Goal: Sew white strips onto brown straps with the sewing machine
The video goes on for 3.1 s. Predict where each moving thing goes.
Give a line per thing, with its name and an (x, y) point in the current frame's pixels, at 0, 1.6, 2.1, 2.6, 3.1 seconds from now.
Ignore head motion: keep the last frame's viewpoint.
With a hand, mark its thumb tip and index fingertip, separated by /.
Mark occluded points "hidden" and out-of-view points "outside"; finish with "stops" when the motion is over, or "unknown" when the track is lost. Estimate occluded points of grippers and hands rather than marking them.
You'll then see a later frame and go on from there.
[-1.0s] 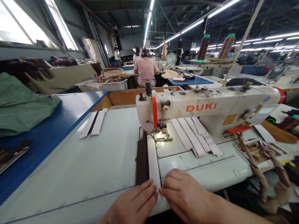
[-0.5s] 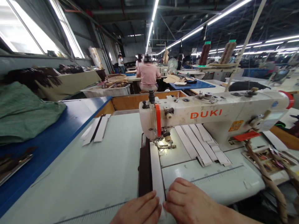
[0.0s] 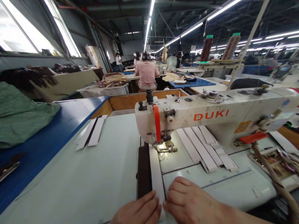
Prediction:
brown strap with white strip attached: (151, 175) (130, 171) (117, 195) (127, 184) (133, 185)
left hand: (153, 213)/(160, 208) (134, 203)/(147, 194) (135, 204)/(135, 184) (128, 162)/(129, 153) (129, 146)/(128, 140)
right hand: (167, 214)/(167, 212) (164, 169)/(161, 173) unknown

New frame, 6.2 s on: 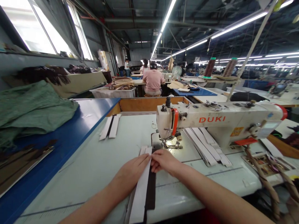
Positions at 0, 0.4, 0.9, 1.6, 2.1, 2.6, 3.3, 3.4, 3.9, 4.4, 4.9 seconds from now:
brown strap with white strip attached: (149, 187) (151, 185) (150, 187) (153, 192) (155, 189) (154, 178) (154, 178) (155, 177) (154, 178) (154, 179) (154, 188)
white strip with dark backing: (142, 185) (145, 184) (144, 185) (160, 187) (161, 182) (160, 180) (160, 179) (160, 179) (160, 179) (160, 179) (161, 183)
left hand: (139, 167)/(151, 160) (142, 170)/(151, 161) (141, 169)/(151, 159) (155, 171)/(161, 164) (156, 171)/(163, 162) (155, 171)/(163, 162) (155, 171)/(163, 162) (155, 170)/(162, 162) (156, 170)/(163, 162) (156, 170)/(161, 162) (152, 167)/(162, 161)

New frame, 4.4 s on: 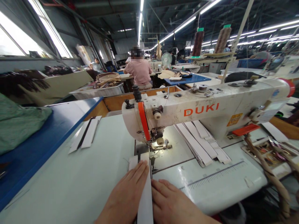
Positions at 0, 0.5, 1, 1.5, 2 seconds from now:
brown strap with white strip attached: (136, 195) (136, 208) (136, 212) (142, 193) (142, 190)
white strip with dark backing: (146, 192) (146, 198) (146, 199) (150, 183) (151, 181)
left hand: (138, 183)/(147, 170) (134, 180)/(149, 168) (140, 181)/(150, 170) (145, 166)/(154, 157) (146, 165)/(155, 155)
right hand: (144, 218)/(141, 201) (152, 200)/(151, 197) (147, 196)/(153, 195) (151, 177)/(156, 179) (150, 173)/(156, 176)

